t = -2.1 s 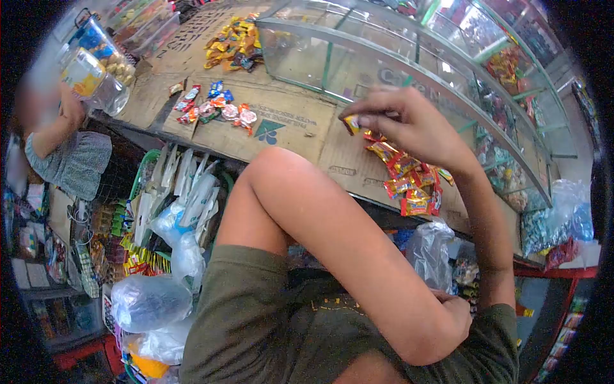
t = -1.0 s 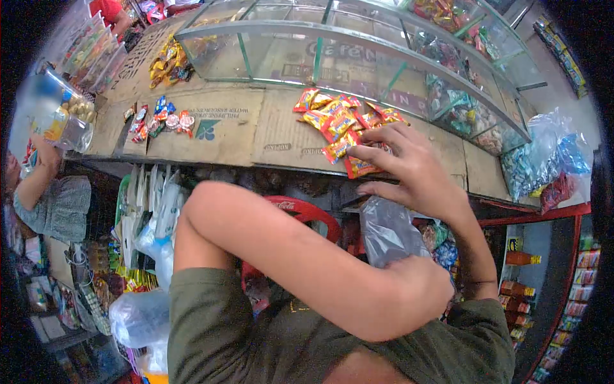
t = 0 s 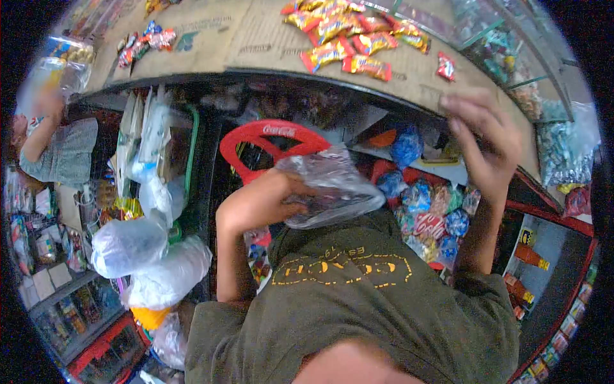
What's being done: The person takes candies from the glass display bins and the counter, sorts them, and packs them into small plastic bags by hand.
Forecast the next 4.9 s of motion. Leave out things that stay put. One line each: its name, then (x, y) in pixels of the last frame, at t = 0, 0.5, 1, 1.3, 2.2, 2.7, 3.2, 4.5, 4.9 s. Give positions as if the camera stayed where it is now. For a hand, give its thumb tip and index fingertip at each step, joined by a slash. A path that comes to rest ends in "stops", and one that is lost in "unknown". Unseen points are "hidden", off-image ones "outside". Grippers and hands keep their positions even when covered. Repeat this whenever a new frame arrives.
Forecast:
small clear plastic bag: (332, 188) (236, 178) (252, 204) (253, 209) (319, 174) (321, 162) (314, 135) (288, 149) (308, 164)
red and yellow wrapped candy: hidden hidden hidden hidden (381, 154) (313, 168) (310, 154) hidden hidden
handful of red and yellow candies: (341, 27) (341, 27) (341, 27) (341, 27) (341, 27) (341, 27) (325, 24) (292, 153) (300, 160)
left hand: (296, 205)/(309, 187) (233, 202)/(228, 190) (245, 222)/(241, 212) (243, 222)/(240, 212) (286, 177)/(296, 140) (311, 178)/(313, 114) (304, 154)/(295, 92) (292, 178)/(265, 108) (306, 187)/(283, 117)
right hand: (449, 126)/(444, 109) (342, 212)/(340, 208) (309, 197)/(310, 193) (313, 194)/(310, 186) (379, 168)/(384, 156) (325, 79)/(325, 24) (318, 35)/(306, 8) (295, 157)/(284, 148) (414, 27)/(404, 12)

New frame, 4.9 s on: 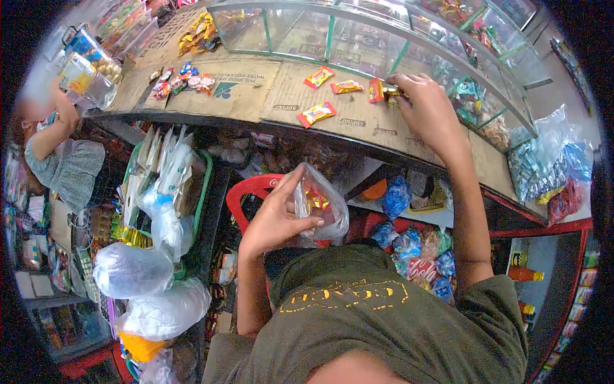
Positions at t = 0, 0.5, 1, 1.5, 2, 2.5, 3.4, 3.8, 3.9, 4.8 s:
small clear plastic bag: (321, 204) (316, 205) (317, 202) (328, 190) (298, 191) (322, 192) (303, 202) (311, 187) (316, 187) (300, 199)
red and white wrapped candy: (428, 120) (428, 120) (428, 120) (428, 120) (428, 120) (427, 123) (220, 74) stops
yellow and brown wrapped candy: (392, 94) (392, 94) (392, 94) (392, 94) (392, 94) (392, 94) (392, 94) (392, 94) (395, 102) (254, 76)
handful of red and yellow candies: (316, 201) (310, 201) (314, 198) (327, 188) (324, 190) (321, 192) hidden hidden hidden hidden
small bunch of red and yellow candies: (336, 90) (322, 93) (319, 101) (334, 81) (302, 198) hidden hidden hidden hidden hidden
left hand: (320, 222)/(301, 166) (314, 222)/(296, 168) (314, 216)/(297, 168) (325, 204)/(309, 153) (316, 219)/(289, 152) (321, 212)/(298, 154) (307, 221)/(286, 172) (314, 205)/(292, 157) (318, 204)/(298, 155) (304, 215)/(282, 172)
right hand: (402, 94)/(395, 82) (323, 89)/(328, 65) (306, 106)/(317, 91) (319, 75)/(336, 70) (296, 171)/(295, 172) (425, 125)/(426, 115) (228, 61)/(220, 49) (405, 92)/(391, 77) (412, 108)/(399, 91) (265, 74)/(260, 71)

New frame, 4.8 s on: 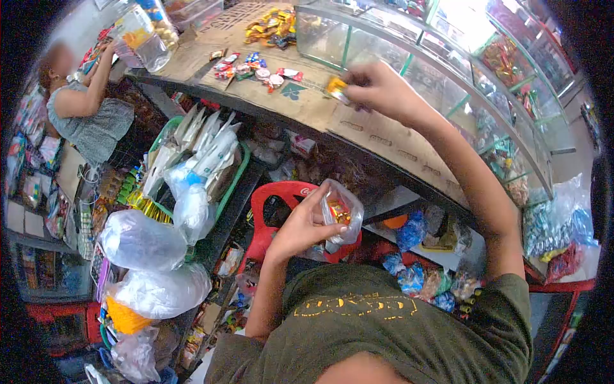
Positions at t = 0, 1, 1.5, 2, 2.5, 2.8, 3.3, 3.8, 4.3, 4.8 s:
small clear plastic bag: (341, 214) (386, 226) (407, 232) (403, 237) (396, 228) (403, 229) (389, 238) (385, 245) (390, 244) (391, 237)
handful of red and yellow candies: hidden hidden hidden hidden hidden (514, 37) (457, 128) (443, 158) stops

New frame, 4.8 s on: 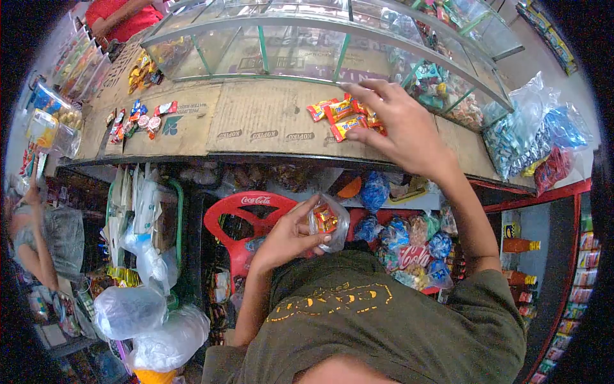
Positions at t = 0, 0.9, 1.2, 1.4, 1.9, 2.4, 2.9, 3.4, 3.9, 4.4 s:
small clear plastic bag: (328, 223) (321, 208) (317, 215) (313, 215) (316, 231) (318, 234) (314, 226) (304, 220) (312, 218) (321, 220)
handful of red and yellow candies: (343, 115) (348, 176) (338, 191) (333, 199) (324, 214) (324, 219) (314, 220) (303, 221) (303, 215) (311, 218)
yellow wrapped candy: hidden hidden hidden hidden hidden hidden hidden (309, 220) (396, 152) hidden
left hand: (328, 239)/(317, 196) (319, 230)/(306, 180) (325, 239)/(311, 182) (324, 244)/(310, 186) (315, 254)/(303, 200) (315, 256)/(304, 204) (316, 251)/(306, 200) (301, 242)/(286, 194) (302, 239)/(290, 192) (308, 240)/(298, 192)
right hand: (356, 125)/(355, 93) (346, 164)/(344, 149) (303, 211)/(303, 203) (293, 206)/(293, 200) (317, 212)/(307, 205) (326, 223)/(310, 206) (321, 222)/(320, 211) (314, 224)/(316, 220) (390, 147)/(368, 137) (392, 119)/(399, 114)

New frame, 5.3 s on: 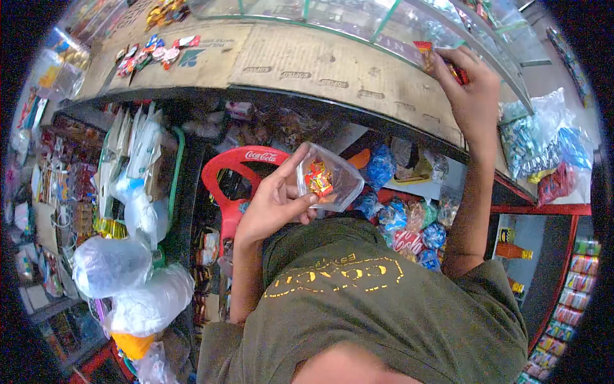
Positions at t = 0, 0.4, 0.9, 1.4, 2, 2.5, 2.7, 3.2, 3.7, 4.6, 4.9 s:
small clear plastic bag: (328, 178) (301, 187) (281, 187) (258, 193) (331, 174) (364, 189) (365, 194) (338, 196) (348, 191) (337, 169) (342, 169)
red and yellow wrapped candy: (457, 73) (309, 184) hidden hidden hidden hidden hidden hidden hidden hidden hidden
red and yellow wrapped candy: (425, 55) (294, 175) hidden hidden hidden hidden hidden hidden hidden hidden hidden
handful of red and yellow candies: hidden hidden hidden hidden hidden hidden hidden hidden outside (386, 69) (409, 73)
left hand: (315, 199)/(304, 147) (291, 213)/(275, 151) (270, 214)/(253, 157) (254, 216)/(233, 165) (305, 197)/(307, 136) (344, 206)/(350, 150) (342, 212)/(346, 157) (322, 212)/(325, 162) (328, 206)/(330, 158) (320, 186)/(320, 139) (325, 183)/(324, 138)
right hand: (428, 63)/(430, 59) (307, 175)/(302, 164) (170, 22)/(165, 21) (142, 15)/(153, 3) unknown

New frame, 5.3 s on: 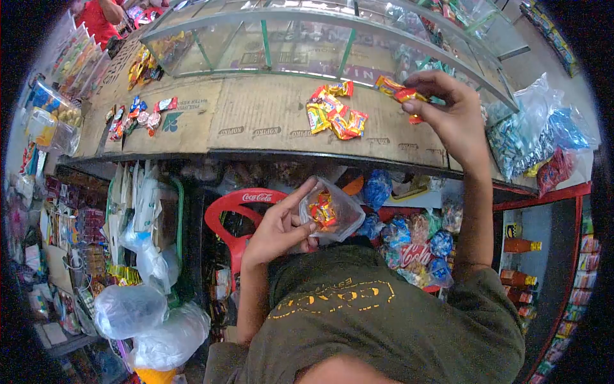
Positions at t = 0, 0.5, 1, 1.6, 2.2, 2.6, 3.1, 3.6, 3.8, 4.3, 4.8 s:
small clear plastic bag: (332, 210) (311, 216) (322, 220) (318, 215) (322, 221) (318, 220) (312, 223) (313, 223) (307, 223) (304, 227) (284, 235)
handful of red and yellow candies: (403, 94) (315, 216) hidden hidden hidden hidden hidden hidden hidden hidden hidden
small bunch of red and yellow candies: (347, 122) (347, 122) (347, 119) (319, 215) hidden hidden hidden hidden hidden hidden hidden
red and yellow wrapped candy: (338, 90) (338, 90) (338, 90) (338, 90) (338, 88) (350, 160) hidden hidden hidden hidden hidden
yellow and brown wrapped candy: (318, 118) (318, 118) (318, 118) (318, 118) (318, 118) (318, 118) (318, 118) (323, 127) (341, 147) (349, 135) (137, 96)
left hand: (318, 228)/(312, 182) (310, 238)/(298, 188) (309, 244)/(295, 194) (310, 240)/(295, 188) (310, 241)/(298, 194) (306, 238)/(292, 191) (301, 239)/(286, 192) (299, 238)/(285, 193) (296, 241)/(284, 196) (293, 243)/(278, 198) (275, 252)/(258, 209)
right hand: (407, 111)/(404, 86) (316, 219)/(307, 205) (348, 134)/(354, 115) (338, 214)/(328, 197) (348, 87)/(357, 75) (360, 170)/(363, 156) (326, 133)/(331, 118) (328, 158)/(326, 136) (340, 161)/(334, 144) (354, 134)/(351, 125) (140, 110)/(136, 98)

